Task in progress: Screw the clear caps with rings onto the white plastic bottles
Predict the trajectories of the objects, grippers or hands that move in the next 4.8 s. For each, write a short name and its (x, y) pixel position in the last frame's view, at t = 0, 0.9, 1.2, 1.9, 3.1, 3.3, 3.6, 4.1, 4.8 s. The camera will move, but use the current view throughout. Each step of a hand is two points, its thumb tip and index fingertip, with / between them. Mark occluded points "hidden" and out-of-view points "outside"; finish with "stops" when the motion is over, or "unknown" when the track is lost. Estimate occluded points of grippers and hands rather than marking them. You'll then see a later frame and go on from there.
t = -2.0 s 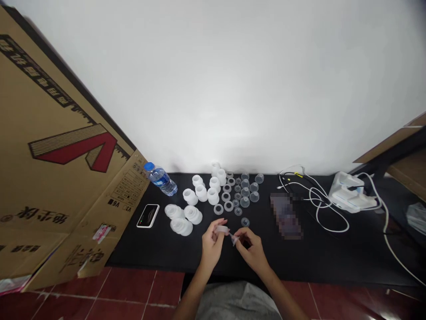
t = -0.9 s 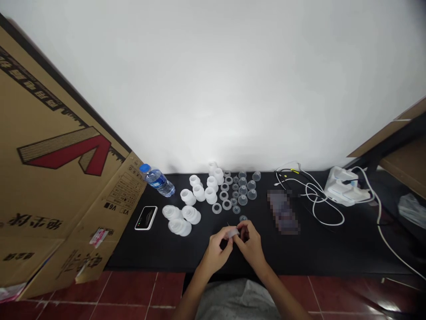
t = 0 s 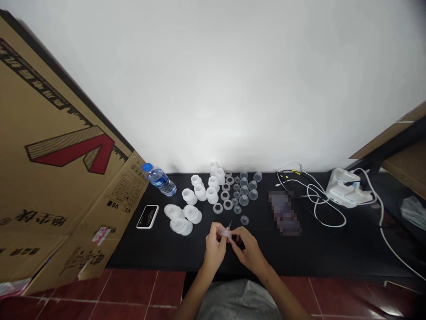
translucent screw ring: (225, 233) (224, 232) (227, 235) (229, 229) (237, 233) (240, 234) (240, 227) (238, 224) (231, 228)
clear nipple tip: (228, 229) (226, 227) (230, 232) (235, 232) (242, 232) (245, 233) (246, 227) (243, 224) (236, 228)
white plastic bottle: (212, 196) (212, 196) (212, 196) (211, 196) (217, 225) (221, 230) (221, 232) (217, 226) (215, 229)
left hand: (226, 231)/(224, 232) (226, 227)/(222, 230) (230, 232)/(232, 230) (216, 206)/(212, 192) (221, 232)/(214, 222) (223, 236)/(219, 227) (220, 241)/(216, 228) (210, 232)/(207, 220) (207, 231)/(205, 221)
right hand: (232, 239)/(229, 236) (235, 237)/(231, 232) (235, 234)/(231, 227) (236, 231)/(234, 233) (246, 225)/(246, 238) (250, 224)/(251, 239) (250, 222)/(248, 234) (248, 223)/(245, 225) (238, 230)/(237, 229)

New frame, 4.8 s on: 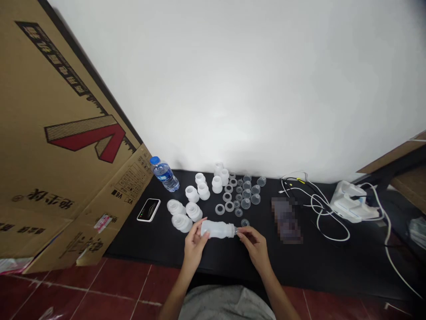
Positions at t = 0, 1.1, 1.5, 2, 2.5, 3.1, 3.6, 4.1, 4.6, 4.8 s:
translucent screw ring: (232, 230) (232, 234) (233, 233) (237, 235) (227, 233) (229, 238) (230, 239) (231, 241) (235, 237) (233, 241)
clear nipple tip: (237, 231) (238, 234) (238, 234) (241, 236) (232, 233) (235, 239) (235, 240) (237, 242) (240, 238) (238, 241)
white plastic bottle: (215, 229) (217, 231) (217, 230) (221, 232) (212, 234) (214, 239) (214, 238) (216, 241) stops
left hand: (208, 231)/(206, 220) (210, 231)/(208, 220) (210, 232)/(208, 220) (214, 237)/(212, 222) (214, 232)/(210, 221) (217, 240)/(214, 233) (214, 231)/(214, 229) (216, 238)/(214, 234) (217, 223)/(219, 234) (215, 227)/(217, 237)
right hand: (239, 233)/(238, 232) (241, 231)/(243, 244) (241, 231)/(241, 244) (243, 230)/(245, 247) (232, 239)/(232, 228) (228, 244)/(228, 236) (228, 247)/(229, 233) (229, 249)/(230, 236) (232, 245)/(232, 229) (231, 247)/(231, 235)

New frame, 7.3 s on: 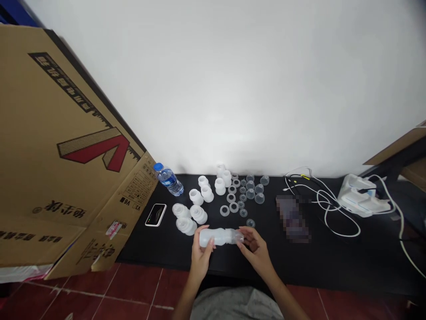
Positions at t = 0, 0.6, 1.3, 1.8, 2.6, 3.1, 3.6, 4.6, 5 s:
translucent screw ring: (229, 236) (228, 238) (232, 241) (240, 239) (214, 232) (213, 217) (211, 214) hidden hidden
clear nipple tip: (235, 236) (234, 238) (238, 241) (244, 236) hidden hidden hidden hidden hidden
white plastic bottle: (213, 237) (213, 239) (216, 246) (226, 249) (214, 235) (213, 221) (212, 217) (206, 215) (206, 215)
clear dome cap: (238, 236) (234, 238) (238, 241) (245, 237) (214, 230) (213, 216) (211, 212) hidden hidden
left hand: (212, 237)/(208, 227) (211, 238)/(209, 229) (214, 248)/(210, 235) (217, 254)/(227, 248) (218, 237)/(212, 231) (217, 225)/(211, 221) (217, 224)/(205, 214) (205, 212)/(203, 202) (210, 206)/(209, 199)
right hand: (238, 243)/(239, 231) (240, 242)/(239, 235) (241, 241)/(243, 244) (249, 233)/(248, 235) (255, 232)/(244, 241) (250, 232)/(243, 242) (249, 233)/(242, 242) (250, 226)/(251, 219) (252, 225)/(250, 223)

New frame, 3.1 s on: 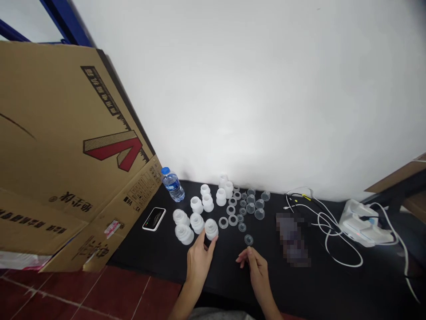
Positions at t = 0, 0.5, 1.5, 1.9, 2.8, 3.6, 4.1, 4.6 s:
translucent screw ring: (211, 228) (209, 224) hidden hidden (203, 221) stops
white plastic bottle: (211, 231) (210, 227) (204, 224) stops
clear dome cap: (211, 226) (210, 222) hidden hidden (202, 219) stops
translucent screw ring: (223, 222) (223, 222) (223, 222) (223, 222) (226, 226) (233, 235) (234, 237) (236, 240)
clear nipple tip: (248, 239) (248, 239) (248, 239) (249, 239) (250, 241) (237, 236) (237, 237) (238, 239)
left hand: (215, 236)/(208, 231) (214, 235)/(203, 224) (205, 220)/(204, 211) (211, 215)/(210, 208) (226, 235)/(231, 229) (234, 241)/(231, 232) (236, 245)/(235, 233) (238, 248)/(237, 234)
right hand: (248, 247)/(239, 258) (247, 248)/(239, 258) (248, 241)/(249, 234) (250, 240)/(248, 239) (256, 242)/(250, 236) (238, 241)/(239, 234) (238, 247)/(240, 229) (238, 248)/(236, 231)

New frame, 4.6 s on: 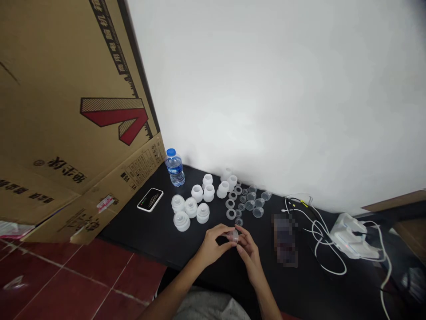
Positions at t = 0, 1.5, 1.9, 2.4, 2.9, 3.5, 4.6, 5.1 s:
translucent screw ring: (234, 236) (229, 231) (229, 229) (227, 229) (227, 234) (230, 229) stops
clear nipple tip: (236, 236) (227, 231) (224, 228) (222, 226) (223, 230) (226, 226) stops
white plastic bottle: (208, 193) (249, 237) (240, 239) (238, 245) (238, 245) stops
left hand: (236, 244)/(235, 230) (232, 234)/(231, 227) (229, 232)/(229, 225) (228, 231)/(226, 225) (229, 233)/(223, 232) (229, 232)/(230, 225) (226, 226)/(226, 222) (227, 228)/(226, 225)
right hand: (237, 244)/(235, 227) (257, 241)/(259, 234) (238, 243)/(244, 230) (238, 251)/(243, 241) (243, 250)/(239, 239) (241, 242)/(239, 240) (244, 253)/(243, 242) (236, 256)/(242, 242)

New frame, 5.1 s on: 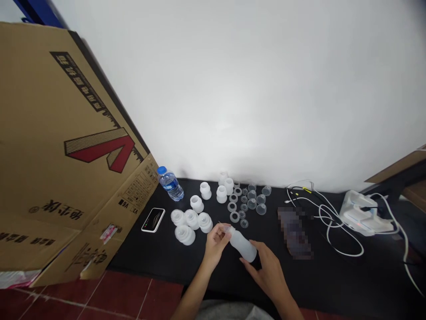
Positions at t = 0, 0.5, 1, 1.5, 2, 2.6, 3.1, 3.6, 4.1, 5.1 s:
translucent screw ring: (230, 232) (231, 231) (230, 234) (231, 235) (228, 233) (230, 223) (245, 229) (248, 233) stops
clear nipple tip: (226, 228) (227, 225) (226, 227) (227, 227) (226, 227) (231, 218) (251, 226) (253, 231) stops
white plastic bottle: (244, 246) (243, 248) (238, 251) (238, 251) (236, 251) (229, 239) (233, 238) (234, 239) (234, 237) (234, 241)
clear dome cap: (261, 209) (261, 209) (261, 209) (261, 209) (261, 209) (261, 209) (262, 226) (256, 230) stops
left hand: (231, 232)/(230, 229) (229, 232)/(230, 223) (233, 236)/(234, 235) (233, 237)/(236, 235) (230, 241)/(235, 235) (229, 234)/(228, 225) (236, 241)/(233, 231) (239, 242)/(236, 232) (238, 240)/(236, 230) (238, 247)/(235, 232)
right hand: (245, 258)/(248, 243) (242, 259)/(245, 245) (238, 255)/(243, 257) (234, 256)/(241, 259) (233, 256)/(233, 258) (261, 215)/(263, 203) (267, 226)/(271, 222) (262, 231)/(265, 227) (260, 232)/(259, 230) (256, 230)/(259, 235)

